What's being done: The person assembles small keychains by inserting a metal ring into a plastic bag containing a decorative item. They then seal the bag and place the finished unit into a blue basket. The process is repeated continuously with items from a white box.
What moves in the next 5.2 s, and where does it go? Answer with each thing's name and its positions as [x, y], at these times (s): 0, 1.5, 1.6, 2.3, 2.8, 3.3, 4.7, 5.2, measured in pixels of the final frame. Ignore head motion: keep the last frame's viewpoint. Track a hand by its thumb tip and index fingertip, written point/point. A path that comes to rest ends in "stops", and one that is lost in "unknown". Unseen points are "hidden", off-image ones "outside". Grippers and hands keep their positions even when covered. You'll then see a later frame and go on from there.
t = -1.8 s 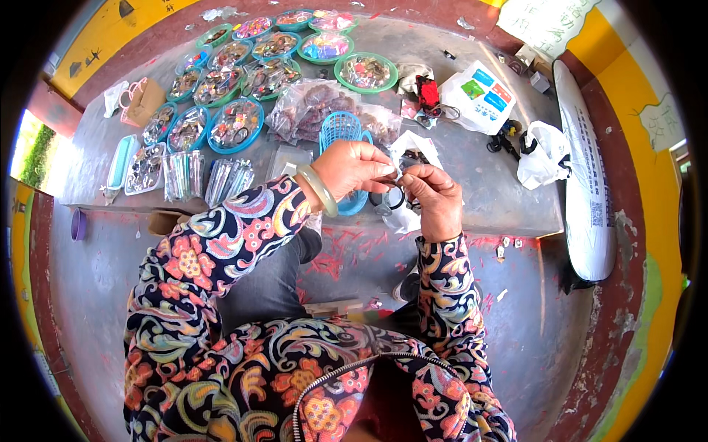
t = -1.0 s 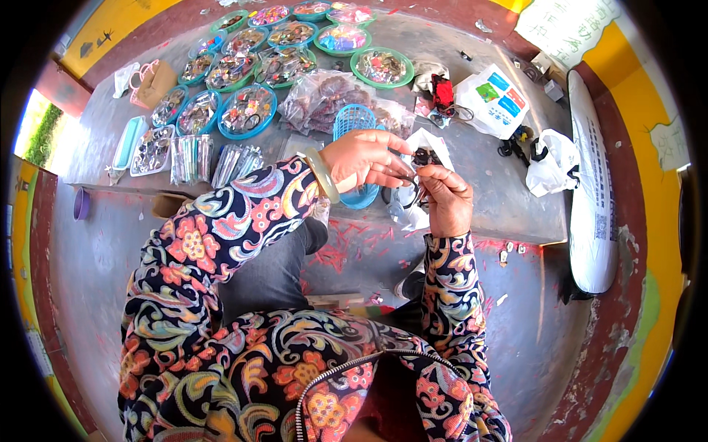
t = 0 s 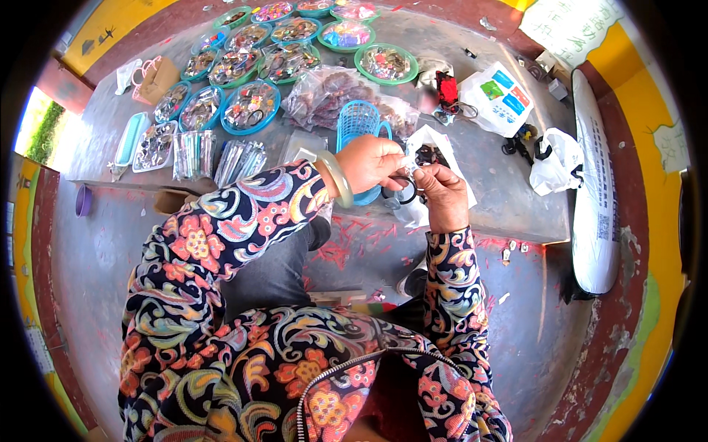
black ring hair tie in a small clear bag: [405, 188] [418, 185] [417, 181] [413, 164] [415, 164] [409, 161] [406, 163] [402, 174]
left hand: [407, 158]/[407, 170] [400, 167]/[398, 171] [402, 183]/[401, 184] [393, 153]/[392, 152] [393, 154]/[394, 156] [392, 143]/[396, 147] [390, 146]/[394, 150] [388, 160]/[389, 162]
right hand: [419, 172]/[417, 175] [450, 167]/[442, 168] [449, 166]/[442, 167] [433, 168]/[426, 165] [435, 169]/[425, 165] [423, 173]/[417, 170] [416, 174]/[408, 175] [418, 173]/[411, 169]

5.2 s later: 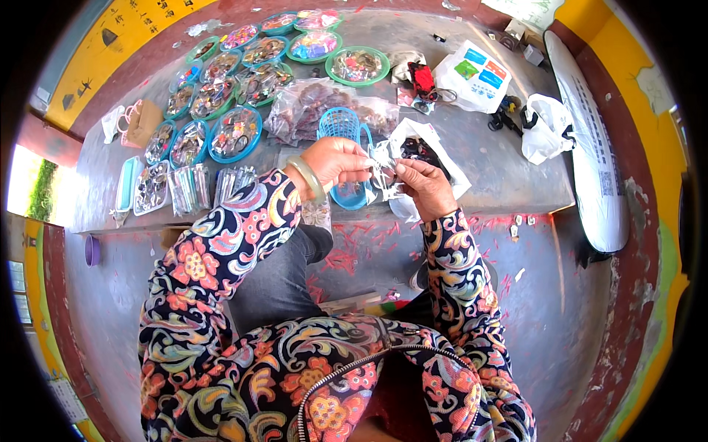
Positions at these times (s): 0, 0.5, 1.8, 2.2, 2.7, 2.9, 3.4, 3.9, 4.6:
black ring hair tie in a small clear bag: [384, 171] [382, 184] [379, 153] [383, 152] [384, 159] [383, 160] [388, 169] [358, 168] [341, 163]
left hand: [367, 160]/[369, 162] [377, 171]/[380, 174] [365, 138]/[371, 138] [366, 143]/[367, 148] [374, 151]/[375, 157] [372, 151]/[373, 158] [347, 122]/[352, 123] [336, 116]/[346, 116] [223, 125]/[232, 119]
right hand: [400, 167]/[393, 164] [399, 165]/[395, 166] [398, 168]/[392, 172] [406, 161]/[399, 168] [403, 163]/[397, 169] [402, 164]/[396, 169] [400, 170]/[398, 174] [369, 170]/[369, 177] [440, 226]/[438, 233]

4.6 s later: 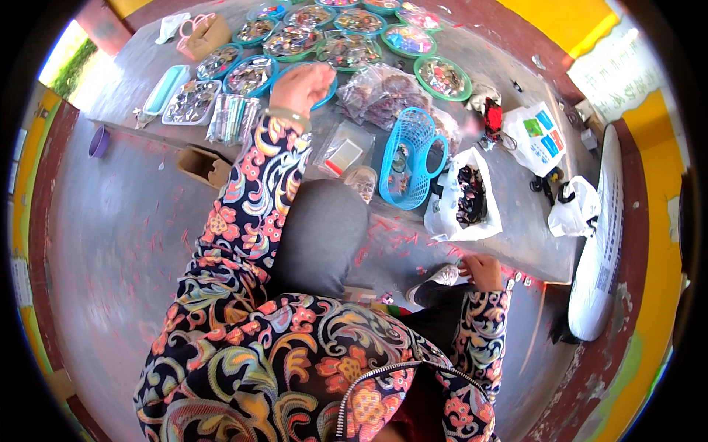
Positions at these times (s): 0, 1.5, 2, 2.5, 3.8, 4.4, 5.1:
stack of clear bags with red strips: [343, 157] [348, 146] [457, 138] [494, 201] [484, 208] [481, 209] [350, 121]
left hand: [322, 73]/[330, 72] [343, 154]/[332, 147] [445, 151]/[453, 143] [488, 203]/[491, 196] [457, 224]/[478, 200] [453, 227]/[472, 203] [348, 131]/[348, 127]
right hand: [470, 256]/[464, 262] [441, 254]/[444, 257] [498, 178]/[482, 172] [505, 196]/[497, 201] [491, 197]/[492, 193] [503, 194]/[498, 192] [519, 208]/[512, 209]

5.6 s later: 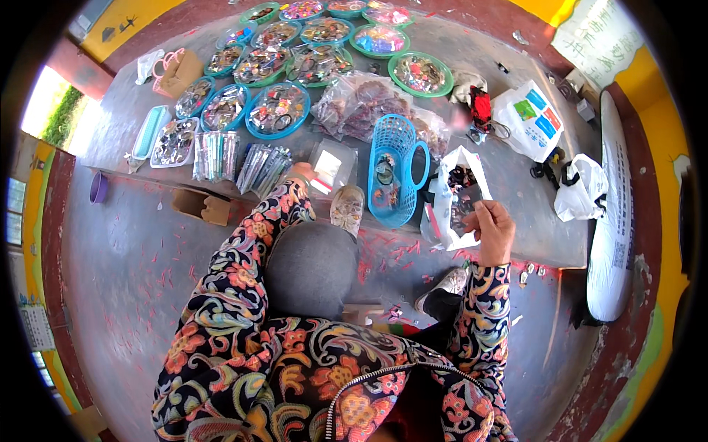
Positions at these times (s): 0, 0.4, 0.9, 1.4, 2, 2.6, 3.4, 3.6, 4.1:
stack of clear bags with red strips: [325, 171] [353, 175] stops
single clear bag with a red seal strip: [454, 213] [452, 199] [479, 192] [459, 177] [466, 191] [462, 188] [457, 190] [454, 195] [467, 209]
left hand: [321, 176]/[315, 173] [351, 138]/[356, 140] [465, 170]/[463, 184] [448, 165]/[451, 165] [452, 177]/[456, 183] [446, 173]/[449, 174] [448, 188]/[448, 201] [449, 197]/[447, 206] [465, 215]/[474, 211]
right hand: [484, 207]/[479, 209] [483, 204]/[477, 199] [487, 219]/[493, 206] [480, 210]/[484, 192] [462, 213]/[459, 208] [462, 211]/[462, 207] [468, 208]/[470, 202] [464, 209]/[456, 208] [468, 213]/[452, 225]

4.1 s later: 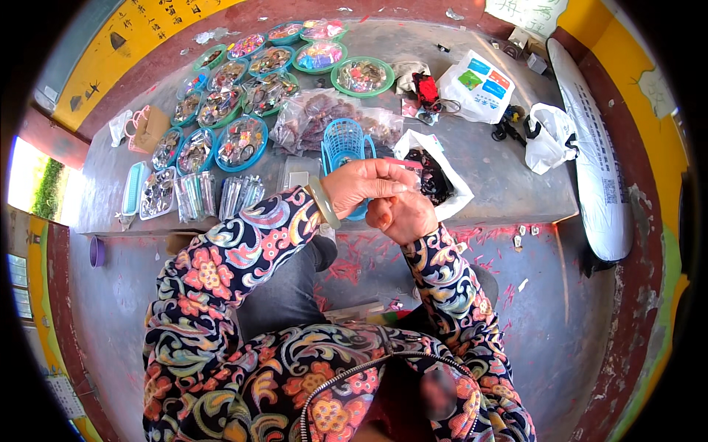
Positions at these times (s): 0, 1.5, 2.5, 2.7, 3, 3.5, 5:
single clear bag with a red seal strip: [403, 179] [395, 173] [391, 187] [391, 187] [402, 175] [395, 176] [381, 188]
left hand: [398, 183]/[412, 179] [382, 180]/[386, 180] [380, 173]/[385, 177] [378, 173]/[386, 174] [376, 156]/[383, 148] [381, 175]/[386, 171] [368, 185]/[375, 178]
right hand: [405, 182]/[393, 198] [396, 189]/[398, 191] [390, 197]/[399, 198] [391, 197]/[401, 198] [411, 183]/[418, 183] [403, 186]/[409, 189] [411, 179]/[406, 179]

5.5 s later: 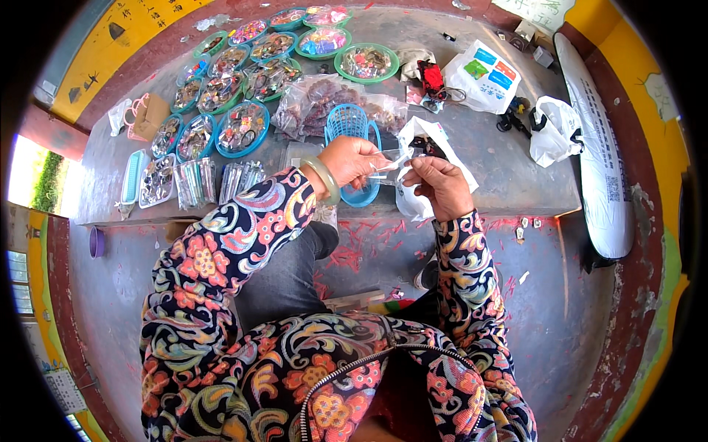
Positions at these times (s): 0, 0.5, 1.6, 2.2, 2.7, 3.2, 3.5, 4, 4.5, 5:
single clear bag with a red seal strip: [389, 169] [397, 166] [392, 149] [374, 174] [382, 170] [372, 152] [384, 157] [391, 168] [388, 163] [383, 162]
left hand: [384, 162]/[384, 168] [389, 165]/[382, 175] [378, 151]/[374, 150] [374, 179]/[368, 173] [380, 164]/[376, 169] [367, 149]/[363, 150] [375, 155]/[372, 153] [379, 164]/[380, 161] [377, 158]/[371, 159] [378, 159]/[370, 164]
right hand: [419, 162]/[411, 166] [422, 158]/[416, 160] [429, 156]/[425, 154] [388, 190]/[384, 182] [386, 187]/[388, 181] [463, 145]/[463, 138] [440, 163]/[440, 162] [428, 170]/[426, 163] [449, 146]/[446, 149] [460, 142]/[450, 143]

